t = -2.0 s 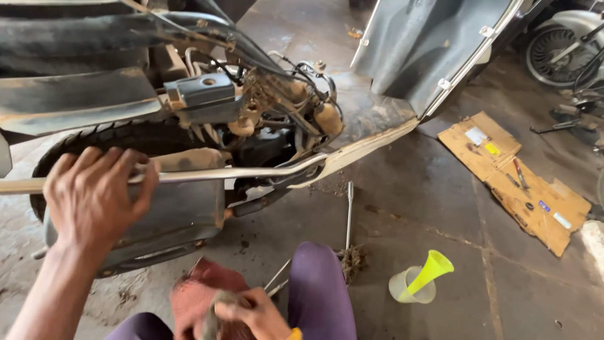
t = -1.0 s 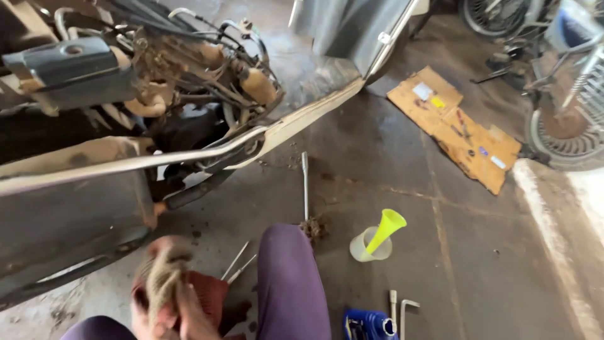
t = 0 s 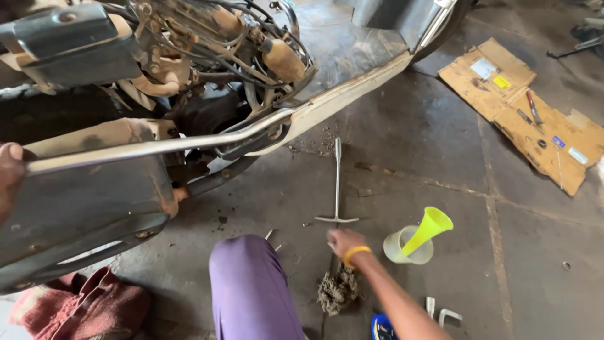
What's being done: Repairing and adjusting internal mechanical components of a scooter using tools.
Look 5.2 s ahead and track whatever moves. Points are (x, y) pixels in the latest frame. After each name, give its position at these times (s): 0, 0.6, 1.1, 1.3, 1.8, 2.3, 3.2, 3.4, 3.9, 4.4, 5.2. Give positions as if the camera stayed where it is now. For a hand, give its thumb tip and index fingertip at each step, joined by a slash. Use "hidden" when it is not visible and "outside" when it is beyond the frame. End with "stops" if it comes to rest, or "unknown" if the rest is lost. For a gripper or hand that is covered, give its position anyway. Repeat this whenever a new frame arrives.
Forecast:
small metal screw: (307, 225) (311, 224) (268, 131) (252, 112) (226, 107) (225, 107) hidden hidden hidden hidden hidden
left hand: (32, 166)/(32, 170) outside (20, 175)/(5, 163) (92, 220)/(86, 197) (181, 148)/(182, 143) (208, 124)/(226, 104) (220, 111)/(223, 102) (221, 108)/(225, 99) (227, 115)/(229, 109) (224, 114)/(223, 103) (223, 113)/(224, 103)
right hand: (326, 256)/(326, 248) (312, 217)/(313, 216) (278, 133)/(273, 129) (260, 116)/(257, 111) (234, 111)/(232, 106) (230, 111)/(230, 106) (223, 109)/(225, 104) (231, 111)/(229, 102) (226, 119)/(232, 110) (223, 126)/(230, 110) (230, 113)/(242, 100)

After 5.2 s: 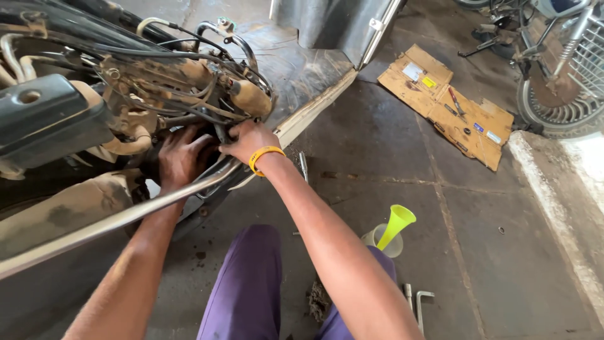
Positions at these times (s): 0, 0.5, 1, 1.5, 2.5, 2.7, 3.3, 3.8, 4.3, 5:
right hand: (221, 147)/(229, 131) (216, 146)/(238, 136) (220, 144)/(239, 129) (219, 144)/(233, 144) (222, 140)/(226, 145) (225, 141)/(226, 148) (226, 142)/(225, 153) (253, 154)/(241, 141) (265, 164)/(254, 154) (226, 146)/(226, 132)

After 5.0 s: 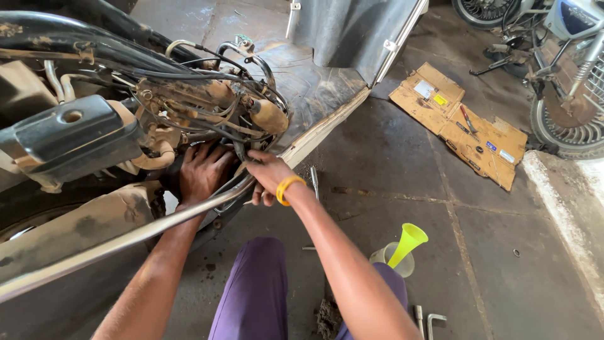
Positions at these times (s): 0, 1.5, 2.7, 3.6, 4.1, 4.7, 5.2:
right hand: (250, 162)/(248, 148) (252, 160)/(250, 156) (251, 160)/(251, 153) (253, 160)/(251, 154) (256, 162)/(255, 154) (321, 208)/(313, 203) (261, 295)/(264, 293)

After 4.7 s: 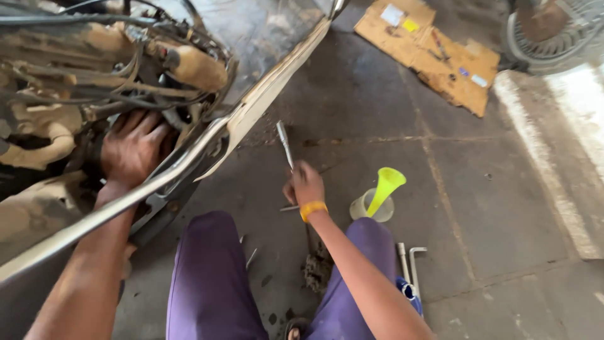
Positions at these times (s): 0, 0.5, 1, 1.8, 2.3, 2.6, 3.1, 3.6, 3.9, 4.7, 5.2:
green-handled screwdriver: hidden hidden (281, 239) (208, 180) (176, 162) (174, 163) (172, 154) (182, 154) (169, 155) (183, 159) (160, 155)
left hand: (162, 138)/(166, 125) (174, 137)/(166, 114) (164, 139)/(170, 124) (162, 147)/(172, 124) (166, 144)/(169, 119) (168, 139)/(170, 120) (158, 148)/(166, 116) (158, 146)/(164, 115) (157, 144)/(164, 115) (164, 150)/(166, 116) (162, 147)/(162, 114)
right hand: (287, 176)/(278, 172) (240, 269)/(243, 267) (278, 233)/(276, 235) (220, 199)/(210, 174) (196, 182)/(188, 171) (191, 183)/(184, 167) (189, 168)/(188, 136) (185, 163)/(200, 152) (189, 166)/(183, 138) (196, 173)/(195, 137) (184, 178)/(171, 137)

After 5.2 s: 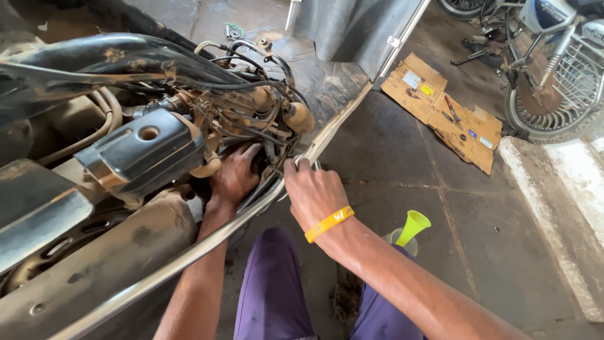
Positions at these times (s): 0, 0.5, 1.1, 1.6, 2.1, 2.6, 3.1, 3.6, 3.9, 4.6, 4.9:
green-handled screwdriver: (287, 178) (298, 186) (296, 181) (291, 184) (298, 184) (298, 176) (291, 175) (300, 179) stops
right hand: (302, 196)/(298, 164) (297, 197)/(307, 182) (295, 188)/(307, 182) (303, 201)/(296, 183) (297, 192)/(296, 179) (305, 189)/(299, 177) (306, 194)/(297, 172) (303, 187)/(308, 175) (306, 191)/(309, 178) (306, 191)/(313, 178) (302, 190)/(310, 171)

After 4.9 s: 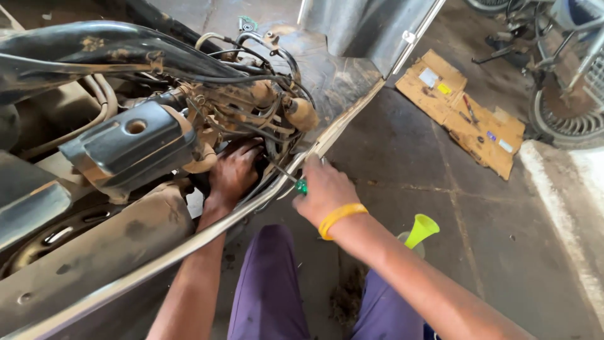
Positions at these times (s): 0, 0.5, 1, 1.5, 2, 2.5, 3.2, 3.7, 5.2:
green-handled screwdriver: (296, 182) (295, 184) (294, 180) (343, 210) (331, 223) (312, 216) (357, 241) (367, 249) (299, 192)
left hand: (250, 163)/(257, 149) (247, 167)/(256, 146) (250, 162)/(255, 138) (247, 165)/(254, 145) (255, 169)/(258, 152) (252, 167)/(256, 153) (269, 213)/(251, 189) (303, 227)/(274, 208) (258, 180)/(252, 163)
right hand: (297, 194)/(307, 174) (296, 189)/(305, 189) (296, 184)/(298, 179) (345, 216)/(340, 211) (333, 228)/(330, 216) (312, 223)/(311, 206) (361, 249)/(357, 233) (371, 257)/(365, 242) (308, 207)/(310, 203)

